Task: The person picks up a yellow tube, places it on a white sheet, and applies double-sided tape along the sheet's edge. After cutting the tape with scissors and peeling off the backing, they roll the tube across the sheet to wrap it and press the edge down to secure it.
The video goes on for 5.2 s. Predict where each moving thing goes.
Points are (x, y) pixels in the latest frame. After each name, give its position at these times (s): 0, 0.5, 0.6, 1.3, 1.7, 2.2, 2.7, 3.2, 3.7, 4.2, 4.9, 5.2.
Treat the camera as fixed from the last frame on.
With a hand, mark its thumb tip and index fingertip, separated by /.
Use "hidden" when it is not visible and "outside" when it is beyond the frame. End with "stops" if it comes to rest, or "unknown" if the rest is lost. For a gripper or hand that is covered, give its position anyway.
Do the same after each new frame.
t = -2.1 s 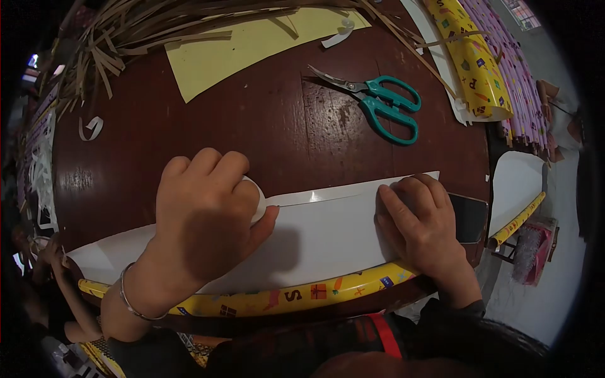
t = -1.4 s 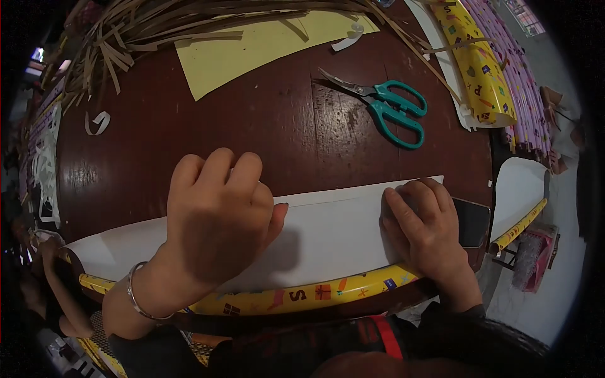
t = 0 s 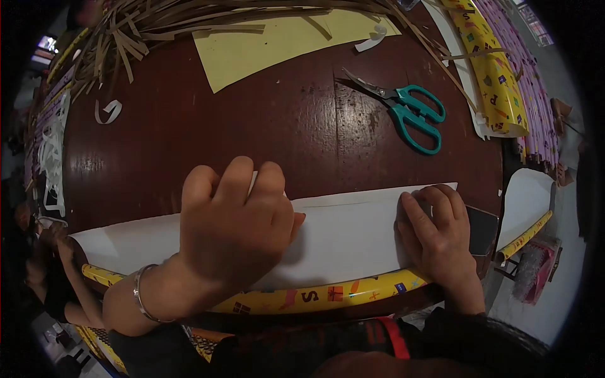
white double-sided tape roll: (257, 185) (274, 206) (275, 209) (263, 215) (268, 220) (265, 189) (267, 191) (265, 192) (275, 182) (301, 182) (337, 183) (344, 183)
yellow wrapping paper sheet with white back: (306, 246) (307, 251) (307, 251) (308, 259) (307, 259) (304, 246) (295, 244) (266, 254) (267, 254) (271, 251) stops
left hand: (280, 218)/(264, 207) (292, 237)/(250, 226) (291, 243)/(251, 227) (261, 227)/(285, 232) (268, 233)/(288, 239) (274, 228)/(274, 200) (296, 224)/(250, 195) (293, 213)/(258, 181) (252, 176)/(240, 147) (252, 193)/(241, 188) stops
right hand: (406, 224)/(406, 197) (412, 224)/(410, 196) (411, 225)/(410, 199) (409, 233)/(395, 212) (408, 233)/(393, 212) (411, 227)/(401, 204) (406, 229)/(401, 207) (286, 206)/(280, 188) (297, 203)/(303, 186) (315, 206)/(336, 187) (351, 195)/(375, 185) (359, 194)/(376, 184)

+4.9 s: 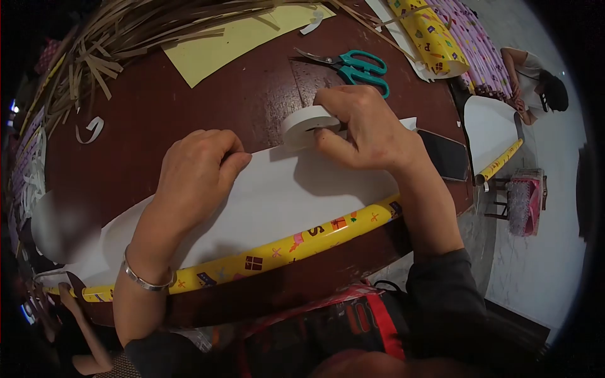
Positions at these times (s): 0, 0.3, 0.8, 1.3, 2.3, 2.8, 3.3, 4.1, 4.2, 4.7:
white double-sided tape roll: (310, 127) (316, 127) (328, 123) (335, 121) (357, 109) (366, 106) (370, 101) (381, 96) (383, 95) (399, 83)
yellow wrapping paper sheet with white back: (272, 203) (272, 203) (272, 204) (274, 203) (278, 200) (279, 198) stops
right hand: (324, 132)/(341, 121) (331, 131)/(341, 121) (339, 132)/(347, 121) (347, 126)/(356, 118) (361, 114)/(372, 110) (371, 109)/(378, 108) (381, 105)/(379, 103) (390, 100)/(384, 96) (392, 99)/(386, 94) (408, 94)/(400, 80)

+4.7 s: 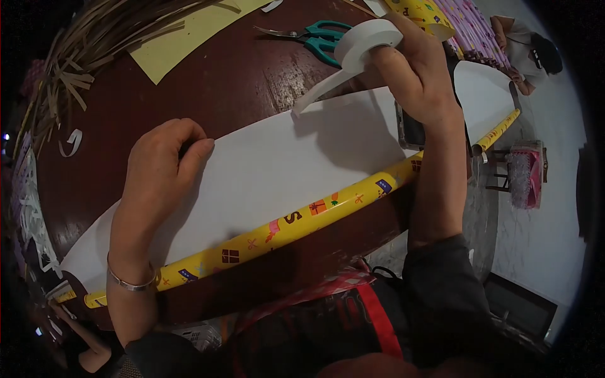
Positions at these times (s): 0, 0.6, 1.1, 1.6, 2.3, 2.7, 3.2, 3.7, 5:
white double-sided tape roll: (368, 45) (251, 96) (218, 118) (209, 132) (199, 149) (195, 157) (193, 166) (189, 160) (187, 157)
left hand: (204, 145)/(194, 144) (212, 160)/(210, 78) (212, 148)/(228, 108) (199, 154)/(216, 114) (192, 165)/(194, 145) (198, 174)/(194, 159) (203, 186)/(188, 166) (205, 181)/(187, 168) (210, 175)/(186, 161)
right hand: (379, 55)/(370, 43) (272, 100)/(261, 64) (275, 89)/(268, 29) (366, 66)/(363, 52) (313, 104)/(290, 84) (314, 104)/(295, 84) (305, 117)/(294, 99) (294, 124)/(289, 107) (297, 122)/(287, 105)

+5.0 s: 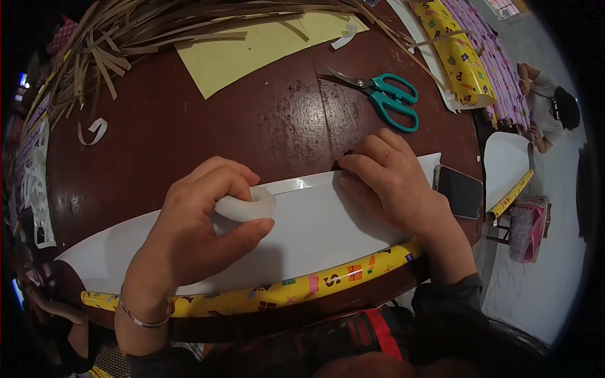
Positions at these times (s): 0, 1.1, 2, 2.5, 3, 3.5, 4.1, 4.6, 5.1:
white double-sided tape roll: (245, 203) (266, 164) (286, 154) (322, 150) (342, 143) (362, 134) (388, 124) (410, 113) (380, 104)
left hand: (268, 228)/(242, 207) (238, 149)/(269, 149) (260, 142)/(286, 137) (312, 139)/(316, 136) (340, 128)/(344, 133) (361, 119)/(362, 125) (389, 105)/(389, 116) (425, 98)/(415, 113) (390, 81)/(379, 93)
right hand: (350, 180)/(346, 163) (332, 238)/(314, 219) (320, 276)/(303, 236) (319, 285)/(299, 238) (317, 284)/(298, 236) (318, 284)/(296, 236) (320, 286)/(302, 235) (318, 284)/(298, 236) (319, 284)/(297, 238)

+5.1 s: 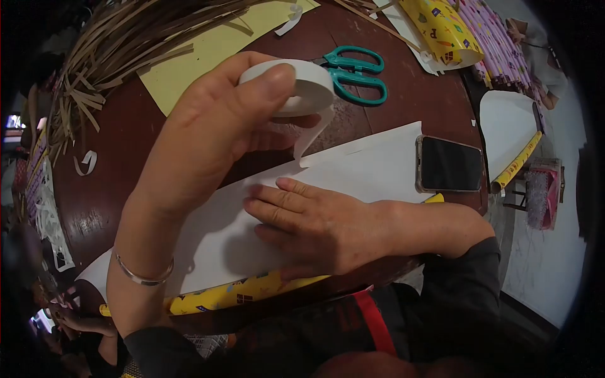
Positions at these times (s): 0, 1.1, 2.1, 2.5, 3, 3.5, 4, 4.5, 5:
white double-sided tape roll: (287, 88) (156, 185) (143, 214) (147, 229) (150, 243) (148, 249) (147, 237) (147, 229) (148, 225)
yellow wrapping paper sheet with white back: (263, 226) (257, 224) (253, 227) (249, 232) (247, 232) (242, 234) (241, 235) (237, 239) (234, 239)
left hand: (273, 63)/(298, 73) (128, 194)/(153, 173) (153, 246)/(136, 214) (143, 251)/(139, 234) (156, 290)/(142, 254) (166, 291)/(138, 260) (165, 269)/(139, 248) (167, 254)/(138, 241) (168, 248)/(138, 233)
right hand: (291, 277)/(264, 233) (315, 163)/(301, 145) (315, 154)/(295, 140) (310, 159)/(297, 143) (307, 163)/(297, 149) (300, 169)/(298, 159) (302, 168)/(298, 160) (303, 164)/(298, 158) (304, 163)/(300, 156)

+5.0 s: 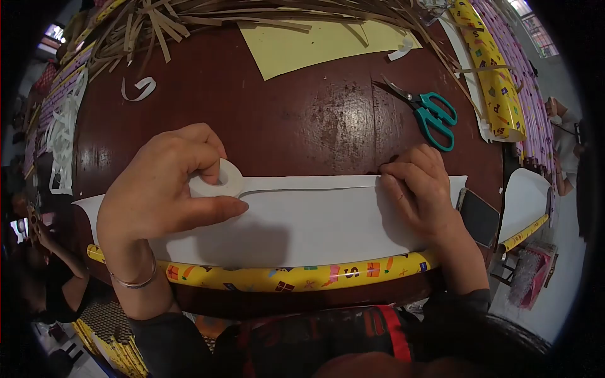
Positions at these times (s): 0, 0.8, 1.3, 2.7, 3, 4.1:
white double-sided tape roll: (216, 180) (217, 176) (219, 176) (214, 168) (217, 168) (218, 172)
left hand: (235, 214)/(197, 186) (235, 207)/(199, 178) (234, 208)/(200, 179) (223, 192)/(193, 172) (222, 188)/(198, 173) (219, 192)/(200, 177)

